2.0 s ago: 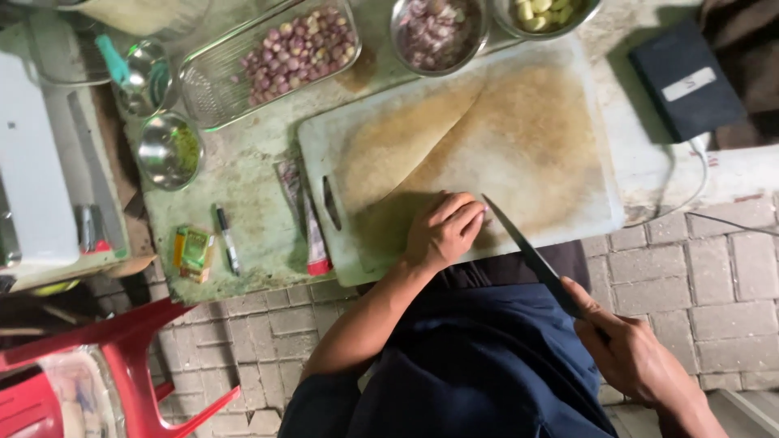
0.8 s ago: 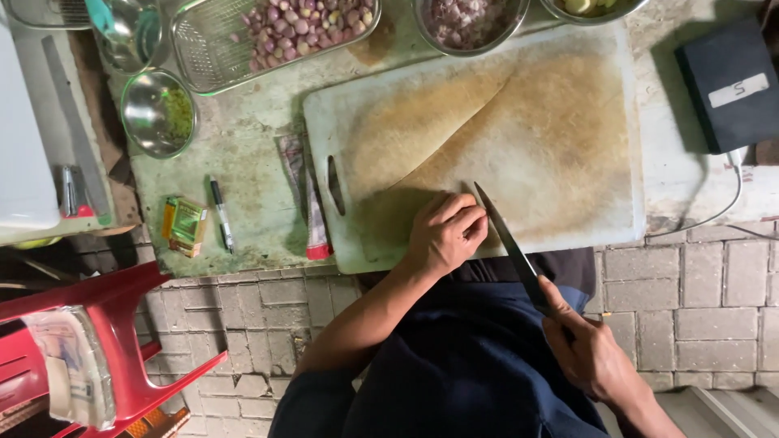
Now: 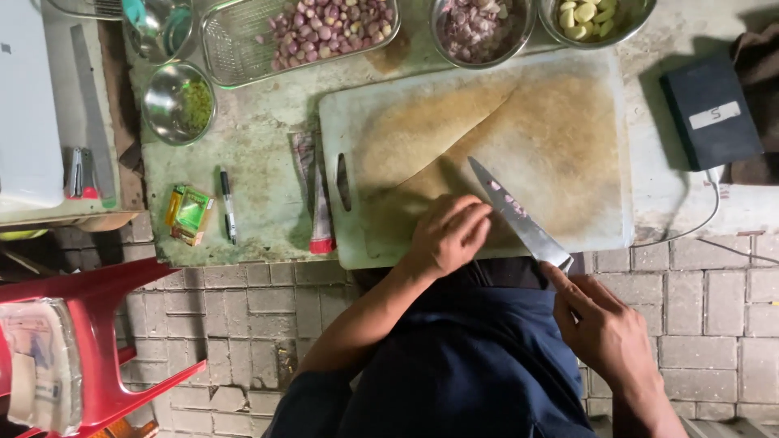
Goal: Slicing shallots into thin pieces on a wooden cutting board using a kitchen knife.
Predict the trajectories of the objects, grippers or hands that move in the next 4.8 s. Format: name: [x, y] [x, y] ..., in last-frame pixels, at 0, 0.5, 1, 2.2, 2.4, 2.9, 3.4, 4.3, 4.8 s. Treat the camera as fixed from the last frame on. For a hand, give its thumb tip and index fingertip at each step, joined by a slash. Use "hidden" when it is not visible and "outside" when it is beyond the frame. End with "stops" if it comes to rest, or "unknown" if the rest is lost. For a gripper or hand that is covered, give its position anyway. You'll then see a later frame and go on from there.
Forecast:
kitchen knife with black handle: [536, 238] [607, 301] [529, 269] [603, 163] [589, 155] [579, 157] [581, 163] [510, 256] [512, 272]
peeled purple shallot: hidden hidden hidden hidden hidden hidden [363, 69] [506, 191] [501, 189]
left hand: [487, 218]/[487, 206] [507, 267]/[518, 210] [554, 203]/[519, 148] [531, 6]/outside outside outside [385, 69]/[385, 66] [503, 191]/[502, 190] [501, 194]/[500, 187]
right hand: [567, 295]/[545, 265] [645, 358]/[622, 328] [545, 291]/[526, 266] [592, 230]/[599, 179] [584, 217]/[597, 174] [572, 208]/[581, 163] [579, 206]/[588, 167] [528, 325]/[530, 276] [529, 338]/[529, 290]

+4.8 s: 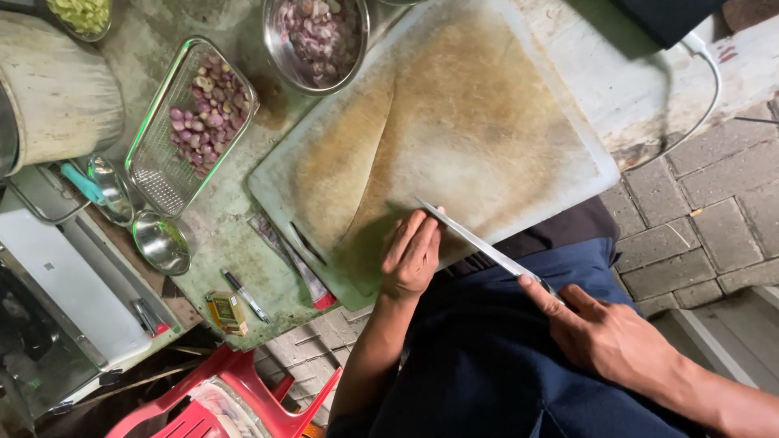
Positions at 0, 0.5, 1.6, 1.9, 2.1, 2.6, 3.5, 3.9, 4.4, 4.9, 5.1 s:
kitchen knife with black handle: [509, 264] [456, 222] [528, 273] [499, 252] [487, 242] [522, 263] [511, 260] [479, 240] [527, 264] [521, 253] [516, 254]
right hand: [554, 326]/[530, 282] [503, 282]/[473, 233] [585, 343]/[553, 293] [554, 312]/[518, 263] [542, 303]/[505, 253] [579, 329]/[545, 277] [570, 323]/[533, 276] [529, 297]/[497, 248] [581, 319]/[547, 275] [578, 316]/[544, 264] [573, 317]/[539, 268]

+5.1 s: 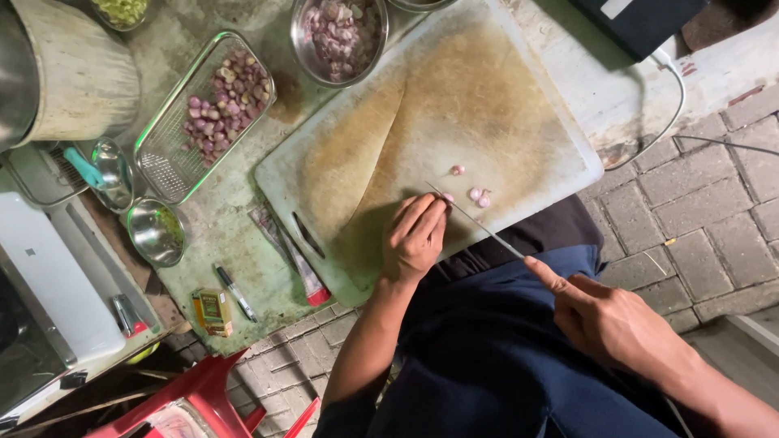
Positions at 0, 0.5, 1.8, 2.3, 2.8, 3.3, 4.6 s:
kitchen knife with black handle: [509, 247] [491, 233] [496, 234] [524, 249] [507, 244] [520, 251] [522, 251]
right hand: [562, 308]/[531, 259] [542, 293]/[510, 242] [549, 288]/[514, 241] [579, 307]/[548, 260] [558, 304]/[525, 255] [576, 311]/[542, 265] [580, 317]/[546, 266]

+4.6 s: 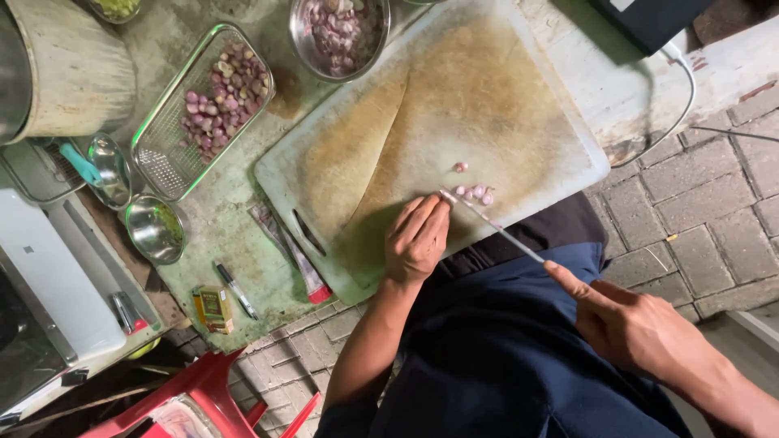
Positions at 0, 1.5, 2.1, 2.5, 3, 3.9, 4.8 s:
kitchen knife with black handle: [526, 249] [514, 245] [489, 225] [506, 241] [496, 232] [499, 231] [477, 221]
right hand: [585, 316]/[550, 265] [573, 301]/[535, 257] [550, 278]/[508, 231] [563, 299]/[525, 250] [550, 289]/[516, 240] [561, 286]/[517, 235] [539, 273]/[498, 221]

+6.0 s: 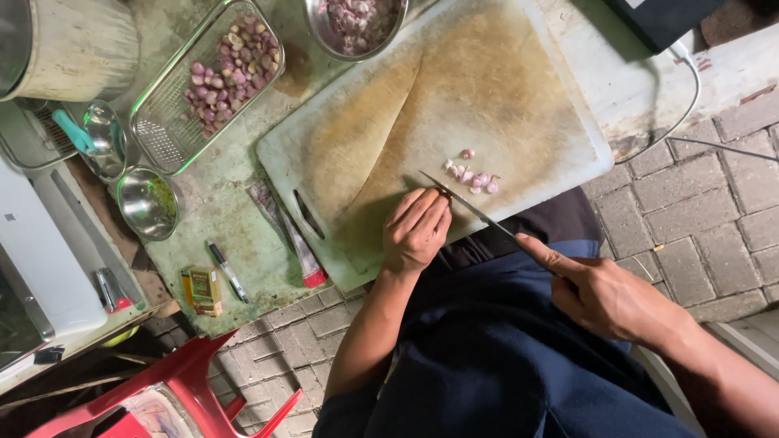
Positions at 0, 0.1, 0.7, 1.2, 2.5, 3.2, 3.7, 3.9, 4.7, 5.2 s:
kitchen knife with black handle: [502, 229] [500, 228] [468, 213] [512, 202] [507, 212] [461, 193] [390, 99] [447, 140] [424, 115] [415, 116]
peeled purple shallot: [463, 180] [462, 181] [464, 178] [455, 178] [477, 183] [437, 152] [348, 48] outside hidden hidden
left hand: [443, 194]/[446, 195] [443, 195]/[446, 195] [441, 198]/[445, 200] [437, 188]/[441, 180] [456, 167]/[437, 123] [411, 147]/[406, 107] [243, 18]/outside outside [185, 18]/outside [168, 33]/outside
right hand: [558, 283]/[522, 232] [556, 283]/[520, 231] [518, 269]/[486, 214] [565, 258]/[538, 225] [536, 254]/[514, 224] [471, 241]/[463, 208] [437, 165]/[411, 121] [480, 198]/[466, 156] [460, 150]/[437, 122] [447, 144]/[425, 117]

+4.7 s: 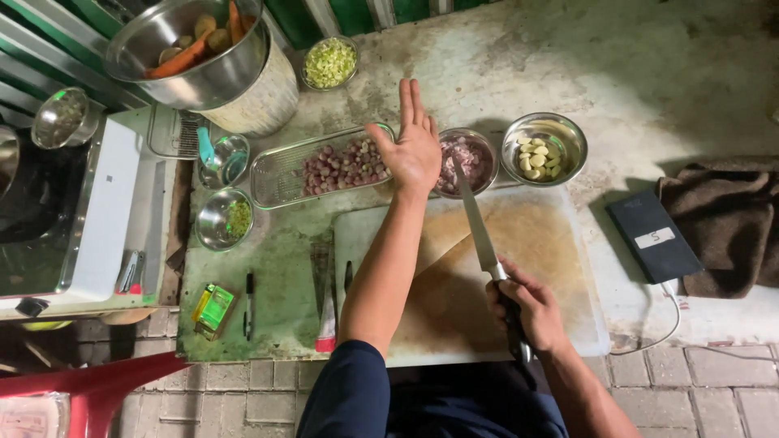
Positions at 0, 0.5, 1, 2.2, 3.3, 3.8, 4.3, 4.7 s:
kitchen knife with black handle: [484, 249] [479, 247] [543, 276] [537, 346] [499, 378] [492, 360] [517, 402] [507, 380]
peeled purple shallot: hidden hidden hidden [459, 316] [478, 309] stops
left hand: [366, 127]/[404, 80] [350, 129]/[395, 77] [344, 159]/[353, 168] [464, 320]/[461, 312] [475, 309]/[478, 309] stops
right hand: [504, 285]/[492, 258] [497, 277]/[485, 251] [548, 304]/[548, 270] [546, 409]/[552, 359] outside/[518, 400] [515, 437]/[507, 380] outside/[538, 424] outside/[524, 399]

